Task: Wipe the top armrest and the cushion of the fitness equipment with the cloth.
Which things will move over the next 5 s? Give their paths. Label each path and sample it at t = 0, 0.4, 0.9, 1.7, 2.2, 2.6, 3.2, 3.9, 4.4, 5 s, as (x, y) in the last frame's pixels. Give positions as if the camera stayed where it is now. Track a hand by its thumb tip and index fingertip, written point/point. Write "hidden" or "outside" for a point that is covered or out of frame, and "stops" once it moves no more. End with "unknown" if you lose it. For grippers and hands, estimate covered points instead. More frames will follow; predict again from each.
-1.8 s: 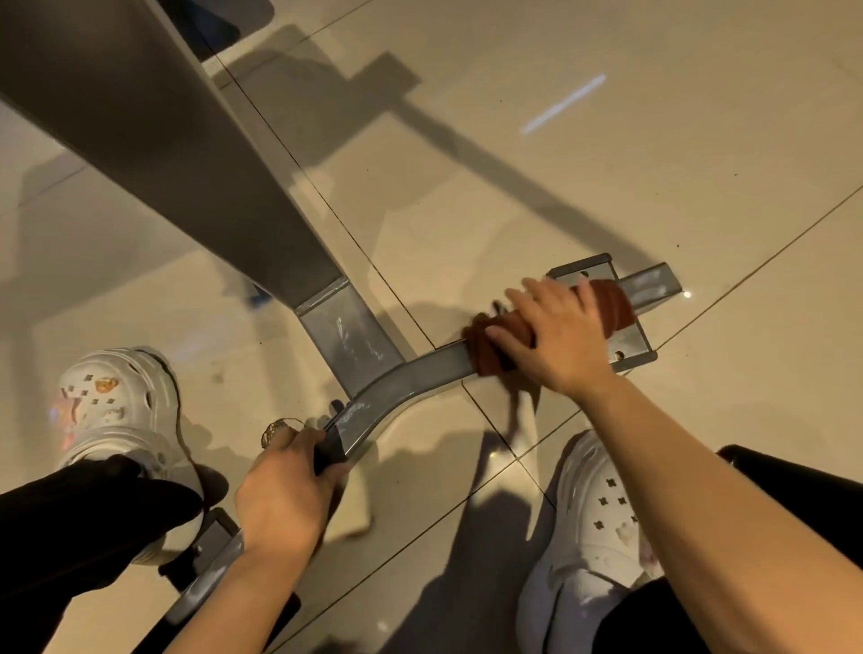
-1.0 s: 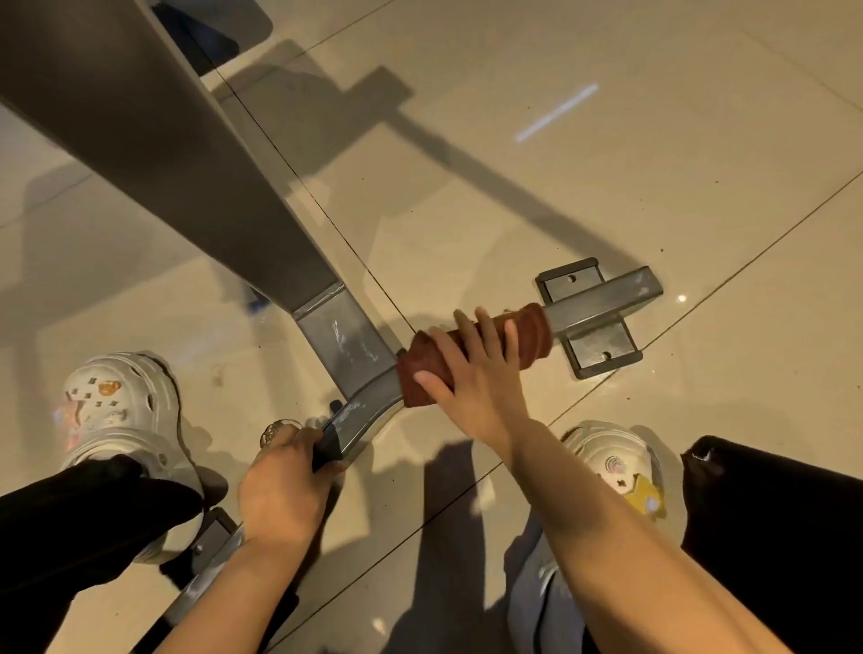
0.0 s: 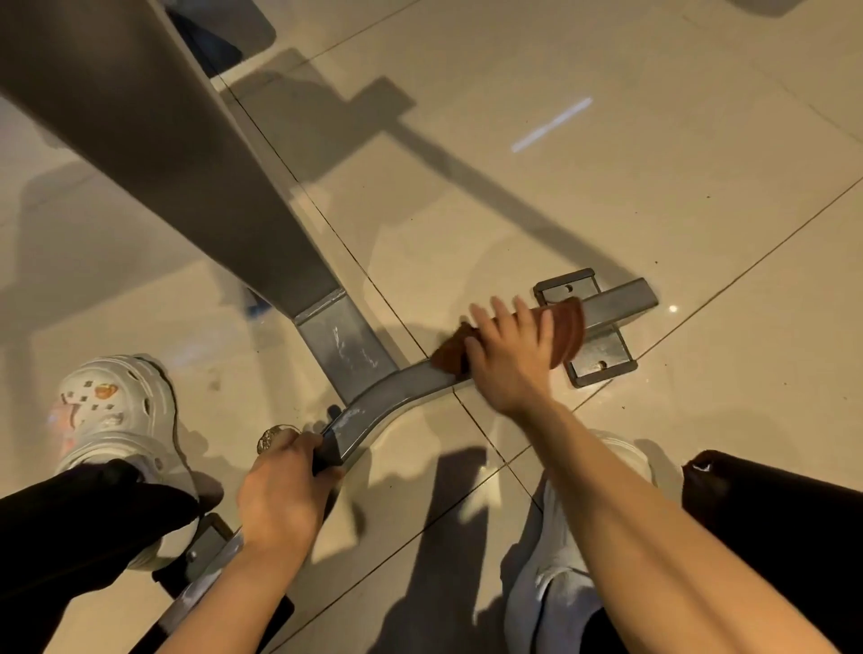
reddish-brown cloth: (519, 333) (582, 304) (567, 314) (379, 373) (358, 344) (346, 351) (330, 351) (392, 465) outside outside
left hand: (340, 457)/(322, 440) (335, 467)/(314, 446) (336, 462)/(314, 442) (338, 455)/(316, 430) (339, 452)/(320, 427) (340, 454)/(319, 428) (338, 453)/(319, 430) (358, 536)/(353, 469) outside/(290, 637) outside
right hand: (471, 334)/(475, 307) (529, 294)/(537, 273) (522, 320)/(523, 305) (354, 406)/(360, 383) (344, 350)/(327, 321) (342, 354)/(335, 346) (332, 349)/(324, 332) (394, 444)/(376, 434) (326, 622)/(286, 625) outside

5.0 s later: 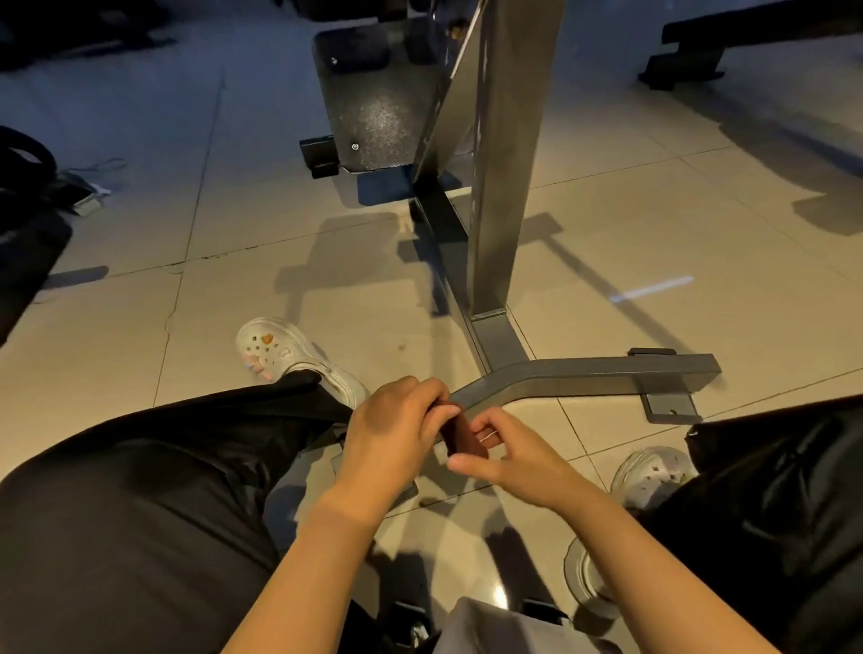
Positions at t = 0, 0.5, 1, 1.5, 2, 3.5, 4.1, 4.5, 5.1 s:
reddish-brown cloth: (465, 437) (454, 461) (475, 376) (487, 398) (483, 398) (480, 407) (512, 364) (486, 372) (478, 394)
left hand: (458, 397)/(448, 396) (434, 448)/(423, 439) (448, 422)/(443, 411) (475, 425)/(480, 393) (495, 390)/(480, 369) (497, 447)/(504, 451) (496, 372)/(502, 368) (491, 380)/(482, 376) (444, 376)/(432, 381)
right hand: (448, 459)/(464, 437) (492, 428)/(485, 432) (501, 395)/(494, 388) (515, 376)/(510, 369) (540, 345)/(549, 337) (545, 349)/(553, 361) stops

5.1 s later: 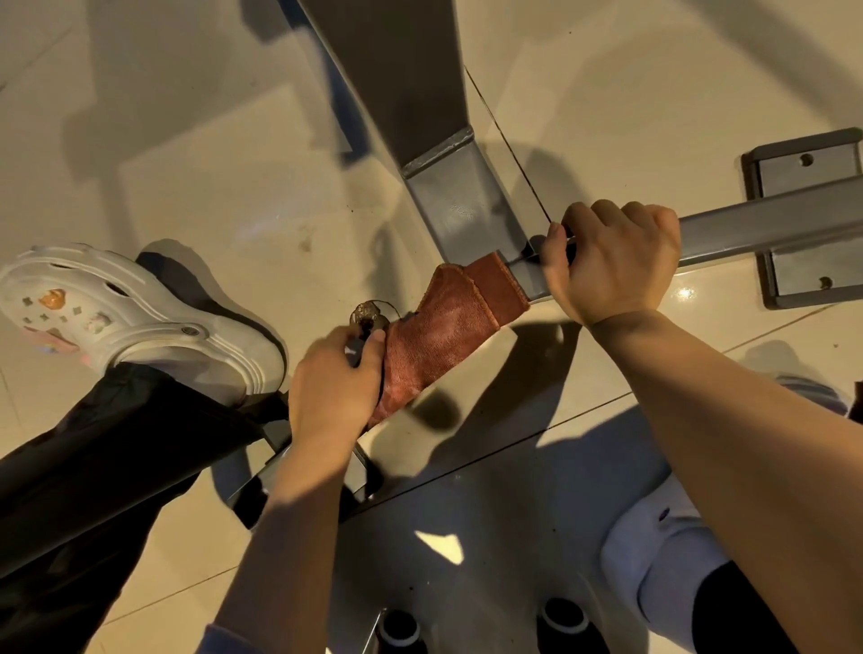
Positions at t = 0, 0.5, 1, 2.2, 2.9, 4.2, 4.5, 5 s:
reddish-brown cloth: (442, 330) (414, 291) (439, 329) (456, 310) (427, 334) (447, 322) (369, 401) (335, 430)
left hand: (370, 322)/(358, 323) (339, 301)/(325, 276) (380, 376)/(367, 335) (517, 295)/(501, 250) (481, 309)/(462, 271) (512, 312)/(491, 263) (399, 413)/(375, 368) (368, 423)/(334, 389)

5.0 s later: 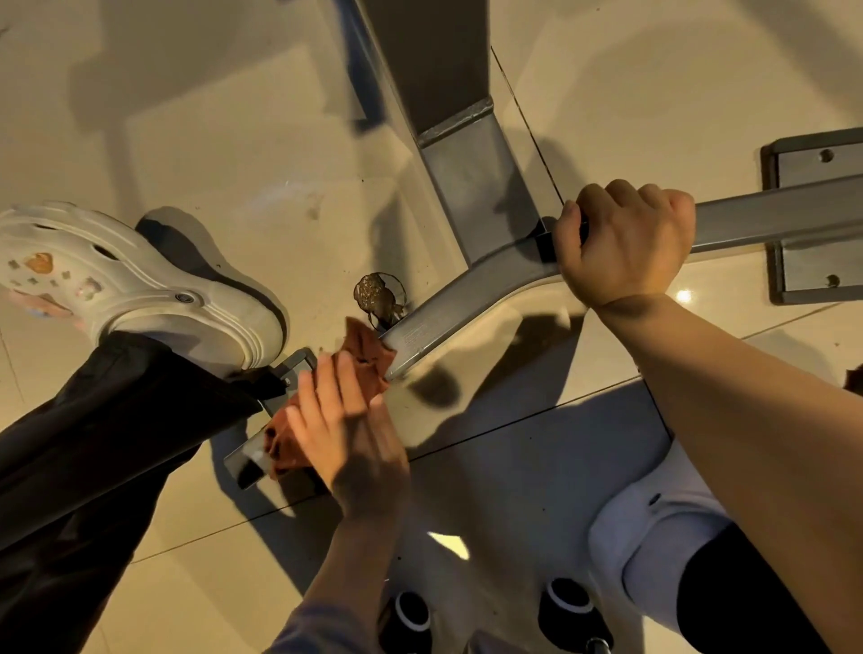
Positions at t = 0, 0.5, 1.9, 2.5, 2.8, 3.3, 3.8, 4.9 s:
reddish-brown cloth: (334, 398) (430, 320) (396, 349) (423, 326) (423, 327) (425, 326) (450, 306) (481, 410)
left hand: (367, 393)/(336, 357) (468, 319)/(463, 281) (429, 354)/(412, 310) (459, 333)/(442, 286) (458, 331)/(441, 287) (457, 334)/(440, 290) (484, 306)/(478, 260) (463, 394)/(476, 357)
right hand: (584, 193)/(597, 224) (581, 191)/(596, 218) (583, 193)/(596, 218) (583, 190)/(595, 219) (583, 191)/(594, 219) (585, 191)/(596, 222) (583, 192)/(595, 220) (597, 208)/(613, 194)

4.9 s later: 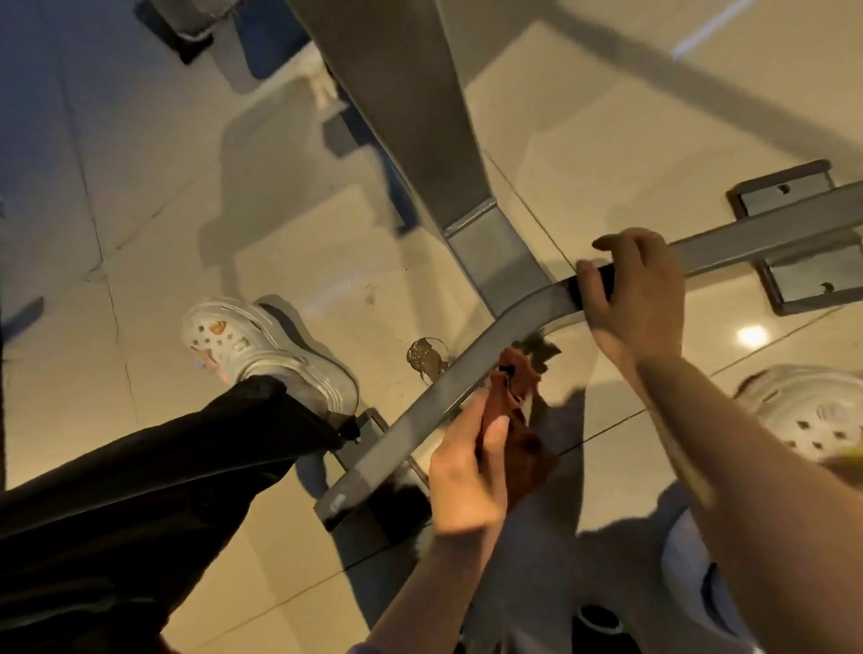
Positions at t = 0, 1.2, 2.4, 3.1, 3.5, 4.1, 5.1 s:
reddish-brown cloth: (516, 425) outside hidden hidden hidden hidden outside
left hand: (499, 413)/(506, 384) outside unknown
right hand: (584, 259)/(598, 247) outside/(319, 629) unknown

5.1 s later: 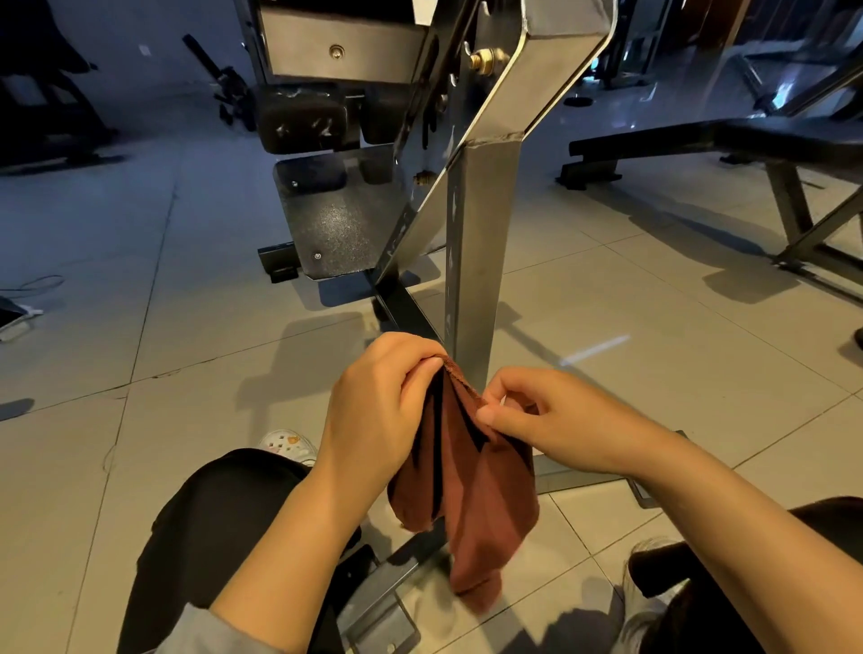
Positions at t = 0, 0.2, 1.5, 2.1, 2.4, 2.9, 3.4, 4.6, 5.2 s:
reddish-brown cloth: (465, 479) (460, 462) (469, 485) (474, 476) (468, 507) (519, 509) (515, 509) (450, 454) (457, 438)
left hand: (425, 353)/(444, 357) (413, 349)/(436, 353) (444, 372)/(459, 370) (428, 383)/(429, 360) (419, 412)/(432, 407) (456, 472)/(454, 481) (437, 445)/(434, 434) (385, 362)/(390, 351) (379, 364)/(382, 354)
right hand: (474, 412)/(484, 423) (508, 431)/(522, 432) (509, 487)/(525, 469) (499, 493)/(527, 467) (514, 473)/(536, 450) (546, 491)/(579, 467) (537, 456)/(565, 436) (523, 444)/(549, 439) (530, 396)/(558, 388)

